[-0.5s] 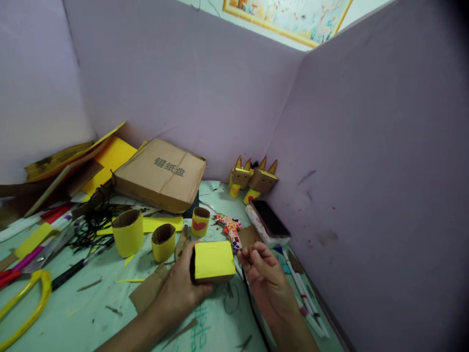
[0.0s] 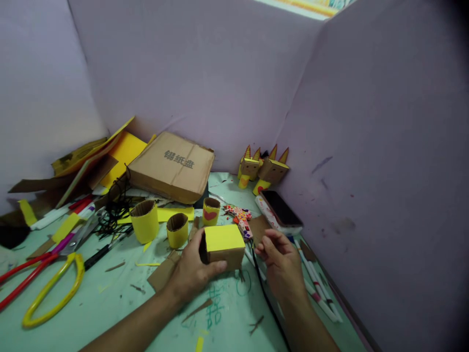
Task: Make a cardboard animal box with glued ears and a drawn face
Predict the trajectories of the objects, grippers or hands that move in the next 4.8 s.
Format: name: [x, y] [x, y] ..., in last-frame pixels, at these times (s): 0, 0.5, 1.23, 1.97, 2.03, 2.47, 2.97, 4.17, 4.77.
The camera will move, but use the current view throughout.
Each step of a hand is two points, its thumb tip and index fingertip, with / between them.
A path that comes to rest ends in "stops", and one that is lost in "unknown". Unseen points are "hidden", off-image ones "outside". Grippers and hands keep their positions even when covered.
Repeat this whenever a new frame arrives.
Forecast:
cardboard box with yellow face: [224, 246] [226, 255] [224, 252] [252, 242] [254, 240] [234, 275] [235, 274] [214, 237] [214, 237]
brown cardboard triangle ear: hidden hidden hidden [202, 240] [202, 240] hidden hidden [218, 295] [227, 293]
brown cardboard triangle ear: hidden hidden hidden [193, 237] [193, 237] hidden hidden [212, 300] hidden
brown cardboard scrap strip: [164, 272] [164, 272] [164, 272] [141, 258] [139, 256] [135, 262] stops
left hand: [228, 262]/[217, 230] [226, 275]/[214, 233] [112, 215]/[114, 213] unknown
right hand: [262, 237]/[266, 234] [227, 274]/[234, 230] [225, 266]/[237, 228] [250, 256]/[260, 221] [253, 250]/[266, 220] [240, 302]/[235, 251] [241, 304]/[237, 255] [223, 271]/[226, 283] [229, 268]/[230, 280]

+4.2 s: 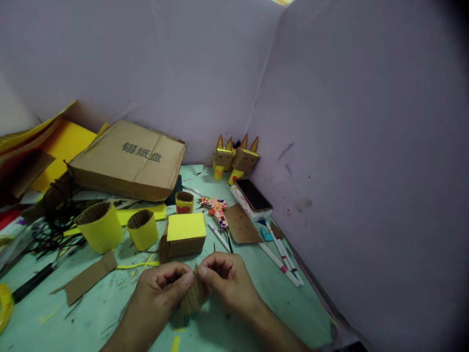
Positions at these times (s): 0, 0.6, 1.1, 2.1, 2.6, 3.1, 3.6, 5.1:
brown cardboard triangle ear: [193, 291] [202, 287] [203, 282] [200, 274] [200, 273] [199, 274] [199, 277] [204, 278]
blue triangle piece: hidden hidden hidden [201, 292] [204, 264] [198, 265] [193, 267] hidden
left hand: [201, 274]/[196, 291] [204, 286]/[198, 304] [205, 284]/[188, 305] [197, 282]/[185, 292] [200, 282]/[190, 283] [200, 283]/[188, 285] [201, 280]/[185, 287] [202, 287]/[195, 292]

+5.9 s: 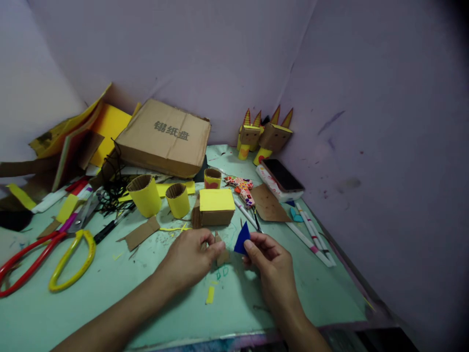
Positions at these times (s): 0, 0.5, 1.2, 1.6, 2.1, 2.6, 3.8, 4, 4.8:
brown cardboard triangle ear: [221, 250] [221, 263] [229, 242] [228, 240] [224, 239] [226, 240] [230, 241] [229, 241] [229, 246]
blue triangle piece: [243, 241] [228, 244] [236, 240] [236, 244] [232, 245] hidden hidden hidden hidden
left hand: [222, 243]/[214, 256] [225, 245]/[221, 221] [227, 243]/[227, 229] [234, 248]/[234, 247] [229, 244]/[221, 244] [231, 243]/[224, 243] [234, 250]/[235, 249] [233, 249]/[234, 249] [232, 256]/[231, 253]
right hand: [242, 241]/[243, 237] [229, 253]/[230, 250] [233, 252]/[233, 242] [231, 252]/[228, 240] [233, 250]/[231, 244] [232, 251]/[233, 247] [233, 254]/[236, 252] [233, 254]/[236, 253] [234, 250]/[234, 253]

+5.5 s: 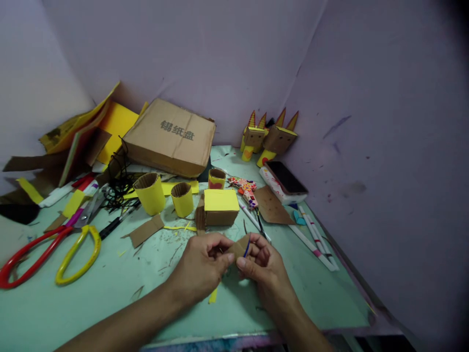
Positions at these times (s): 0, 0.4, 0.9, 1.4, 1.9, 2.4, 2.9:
brown cardboard triangle ear: [237, 250] [236, 255] [236, 253] [205, 224] [213, 239] [217, 253] [218, 231]
brown cardboard triangle ear: [241, 248] [241, 250] [230, 250] [222, 251] [226, 242] [223, 250] [216, 243]
blue triangle piece: [247, 249] [246, 251] [244, 250] [239, 249] [242, 244] [260, 241] hidden
left hand: [235, 257]/[238, 256] [225, 248]/[224, 258] [228, 256]/[227, 263] [202, 223]/[196, 225] [214, 235]/[205, 234] [229, 244]/[220, 246] [217, 226]/[211, 232]
right hand: [237, 260]/[243, 248] [238, 260]/[245, 265] [232, 261]/[249, 264] [225, 250]/[229, 251] [227, 245]/[237, 258] [250, 232]/[255, 246] [258, 207]/[253, 206]

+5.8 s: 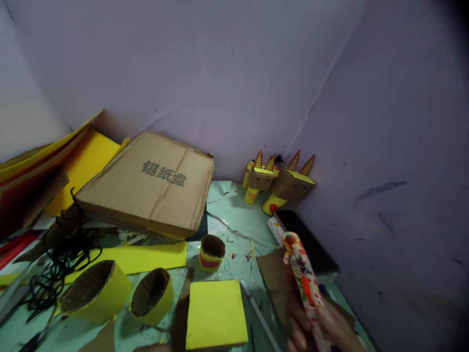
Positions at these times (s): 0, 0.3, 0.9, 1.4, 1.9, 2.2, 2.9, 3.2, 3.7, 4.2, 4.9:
cardboard box with yellow face: [216, 315] [216, 315] outside outside stops
floral hot glue gun: hidden hidden [286, 337] [331, 340] [317, 333] [323, 341] [320, 350] outside outside [328, 347] outside
brown cardboard triangle ear: hidden hidden hidden outside [232, 325] [237, 329] [236, 325] [235, 319] [237, 320] outside hidden

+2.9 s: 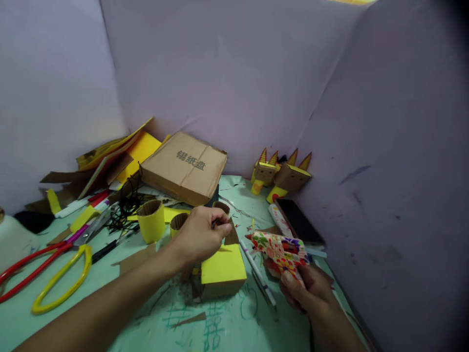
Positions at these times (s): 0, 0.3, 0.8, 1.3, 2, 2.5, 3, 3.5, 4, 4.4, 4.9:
floral hot glue gun: [281, 252] [279, 255] [280, 258] [288, 254] [283, 257] [284, 258] [279, 266] [276, 267] [277, 264] [279, 265] [273, 268]
brown cardboard triangle ear: [231, 234] [231, 234] [232, 235] [204, 245] hidden hidden hidden hidden hidden hidden hidden
left hand: [230, 226]/[228, 234] [231, 227]/[229, 236] [232, 228]/[230, 237] [205, 230]/[197, 239] [190, 308]/[196, 245] [215, 293]/[211, 246] [208, 280]/[211, 248] stops
right hand: [282, 268]/[271, 256] [282, 268]/[271, 263] [282, 272]/[273, 269] [288, 269]/[276, 266] [284, 273]/[272, 274] [286, 276]/[276, 277] [280, 283]/[271, 271] [276, 287]/[266, 266] [278, 285]/[268, 267] [278, 284]/[270, 272] [273, 289]/[265, 271]

